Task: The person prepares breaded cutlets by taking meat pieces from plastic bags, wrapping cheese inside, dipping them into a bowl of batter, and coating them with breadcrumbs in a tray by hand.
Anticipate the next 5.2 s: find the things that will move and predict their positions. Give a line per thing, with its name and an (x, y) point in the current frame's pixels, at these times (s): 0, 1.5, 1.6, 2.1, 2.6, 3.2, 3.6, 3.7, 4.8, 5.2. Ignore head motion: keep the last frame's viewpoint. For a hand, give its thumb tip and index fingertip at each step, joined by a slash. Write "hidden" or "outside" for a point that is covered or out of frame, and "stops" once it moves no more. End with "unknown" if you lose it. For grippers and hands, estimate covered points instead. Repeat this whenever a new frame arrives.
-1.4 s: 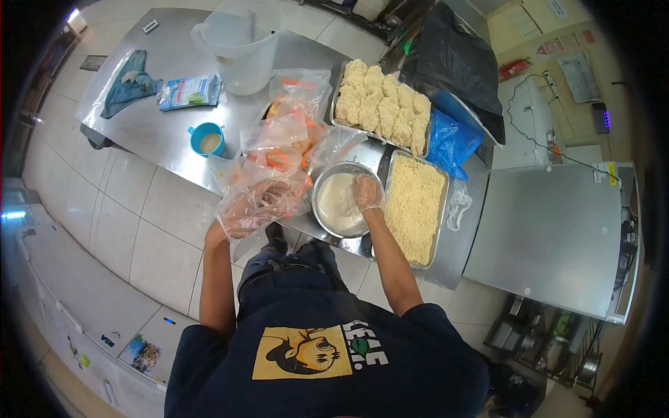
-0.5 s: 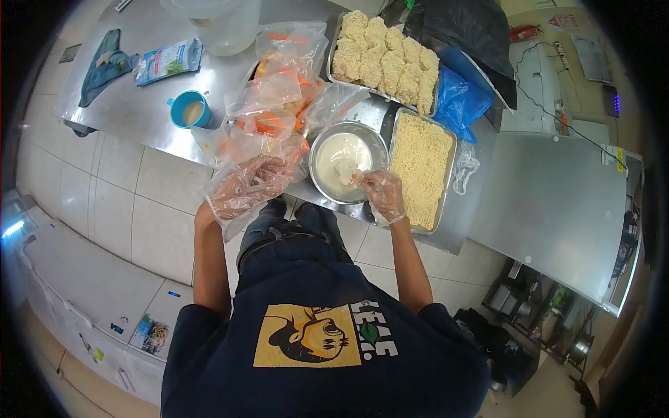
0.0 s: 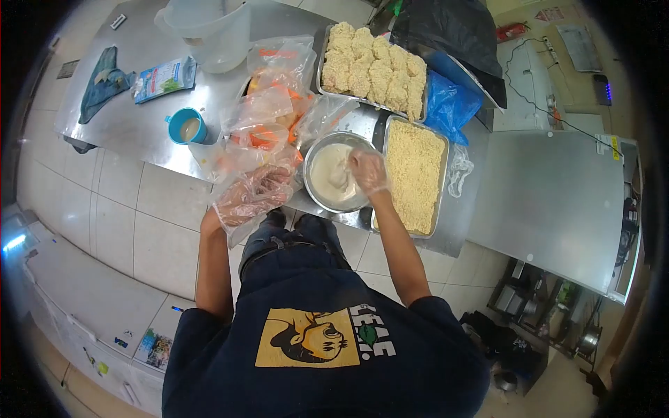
chicken cutlet piece: (341, 175) (346, 186) (351, 183) (366, 193) (365, 183) (367, 185) (369, 180) (371, 181) hidden hidden
left hand: (283, 201)/(285, 175) (284, 207)/(288, 179) (286, 209)/(291, 180) (313, 214)/(319, 185) (320, 215)/(327, 187) (319, 212)/(323, 186) (321, 179)/(330, 181) (322, 172)/(333, 178) (420, 162)/(410, 149) (436, 161)/(422, 155)
right hand: (350, 157)/(353, 159) (363, 194)/(367, 190) (363, 192)/(368, 190) (369, 189)/(375, 190) (373, 184)/(377, 186) (373, 182)/(379, 183) (373, 180)/(375, 181) (374, 179)/(376, 180) (431, 182)/(429, 186) (443, 168)/(430, 169)

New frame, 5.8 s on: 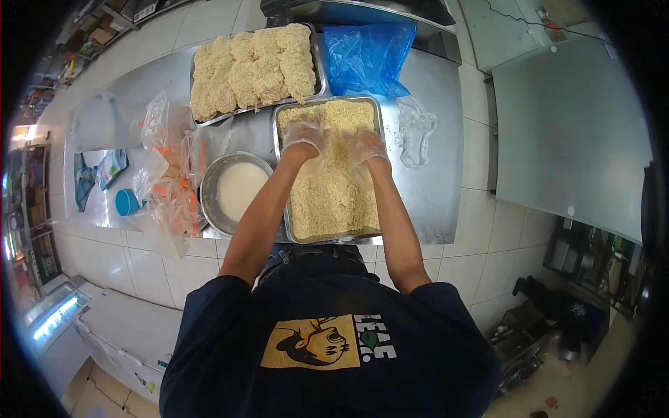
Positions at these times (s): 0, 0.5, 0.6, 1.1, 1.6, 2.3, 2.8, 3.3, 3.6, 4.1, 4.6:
left hand: (328, 132)/(318, 116) (334, 142)/(329, 137) (331, 149)/(325, 139) (315, 143)/(317, 132) (323, 132)/(315, 125) (338, 118)/(328, 119) (319, 150)/(319, 136) (314, 176)/(304, 157) (317, 193)/(299, 176) (313, 168)/(297, 151) (303, 150)/(291, 133)
right hand: (344, 136)/(359, 135) (346, 146)/(341, 149) (340, 158)/(341, 152) (306, 184)/(323, 154) (337, 118)/(355, 115) (346, 117)/(343, 124) (318, 168)/(324, 142) (311, 172)/(311, 141) (303, 167)/(305, 140) (339, 145)/(335, 158) (323, 183)/(337, 159)

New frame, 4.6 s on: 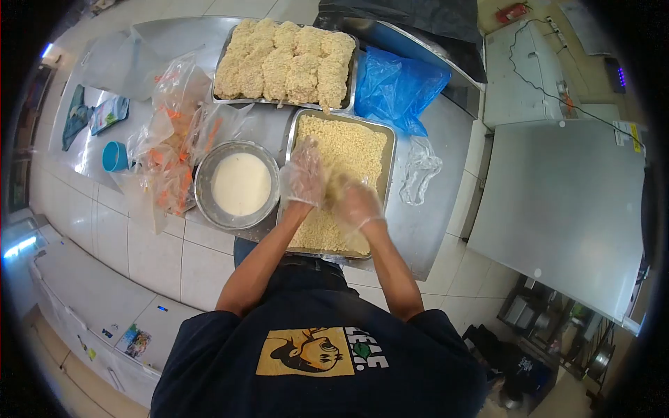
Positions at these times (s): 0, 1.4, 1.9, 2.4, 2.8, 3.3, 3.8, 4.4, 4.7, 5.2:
left hand: (320, 161)/(312, 141) (322, 147)/(323, 133) (346, 138)/(339, 137) (334, 151)/(339, 140) (324, 170)/(320, 168) (320, 195)/(299, 174) (320, 171)/(312, 151) (327, 149)/(328, 131) (342, 143)/(333, 135) (338, 157)/(341, 144)
right hand: (330, 199)/(348, 180) (323, 176)/(343, 153) (351, 128)/(350, 137) (339, 156)/(344, 146) (318, 170)/(326, 144) (305, 166)/(311, 140) (348, 157)/(348, 163) (336, 189)/(346, 180) (352, 142)/(360, 144) (349, 167)/(350, 161)

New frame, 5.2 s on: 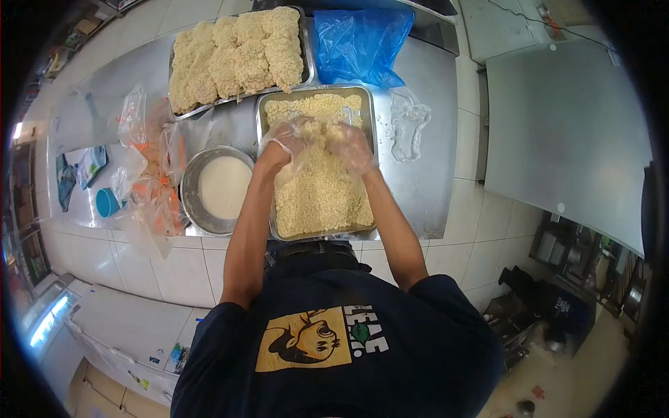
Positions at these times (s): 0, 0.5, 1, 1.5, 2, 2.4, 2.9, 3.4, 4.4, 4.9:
chicken cutlet piece: hidden hidden hidden hidden (325, 135) (320, 134) (340, 129) (340, 120) (201, 51) (208, 40)
left hand: (309, 134)/(310, 119) (286, 132)/(288, 116) (283, 143)/(272, 127) (309, 161)/(300, 159) (312, 161)/(305, 141) (303, 155)/(296, 135) (297, 165)/(295, 152) (314, 178)/(312, 179) (178, 291)/(188, 276) (135, 289)/(146, 276)
right hand: (325, 141)/(327, 133) (295, 171)/(300, 137) (289, 138)/(283, 113) (316, 129)/(335, 115) (320, 157)/(319, 134) (323, 149)/(310, 137) (338, 146)/(329, 124) (333, 132)/(336, 117) (172, 47)/(177, 40) (185, 33)/(187, 29)

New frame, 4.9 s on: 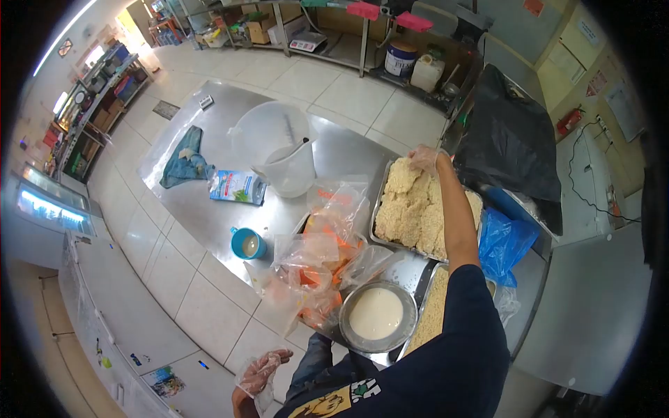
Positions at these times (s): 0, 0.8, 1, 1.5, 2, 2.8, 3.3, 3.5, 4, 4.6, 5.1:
chicken cutlet piece: hidden hidden hidden hidden hidden (351, 261) (341, 286) (341, 291) (346, 291) (345, 292) (352, 308)
left hand: (278, 361)/(287, 353) (239, 372)/(251, 360) (236, 371)/(248, 358) (221, 366)/(231, 349) (216, 366)/(225, 346) (287, 329)/(297, 307) (345, 290)/(345, 272) (348, 301)/(347, 274) (344, 297)/(346, 276) (334, 292)/(334, 277) (349, 320)/(353, 304)
right hand: (412, 168)/(411, 163) (387, 190)/(396, 177) (351, 228)/(357, 229) (331, 241)/(340, 238) (328, 249)/(338, 244) (357, 267)/(351, 254) (358, 310)/(364, 295) (358, 310)/(365, 300) (370, 311)/(372, 300) (351, 316)/(358, 307) (364, 319)/(371, 310)

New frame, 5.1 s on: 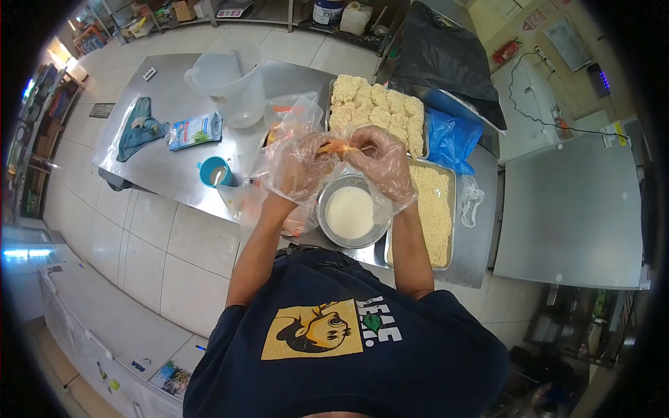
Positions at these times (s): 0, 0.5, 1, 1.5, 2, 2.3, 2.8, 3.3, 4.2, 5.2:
chicken cutlet piece: (333, 148) (355, 185) (349, 204) (339, 223) (345, 210) (347, 209) (337, 205) (343, 224) (331, 215) (362, 216)
left hand: (334, 160)/(333, 143) (339, 188)/(336, 174) (309, 210)/(307, 193) (296, 217)/(295, 199) (278, 221)/(278, 206) (270, 225)/(270, 212) (271, 227)/(271, 212) (274, 229)/(274, 216) (277, 242)/(277, 228) (273, 197)/(303, 201)
right hand: (347, 155)/(350, 147) (367, 177)/(368, 177) (346, 212)/(346, 214) (348, 230)/(351, 232) (344, 190)/(346, 191) (354, 183)/(359, 183) (343, 196)/(352, 194) (350, 231)/(356, 227) (340, 218)/(353, 213) (364, 210)/(380, 206)

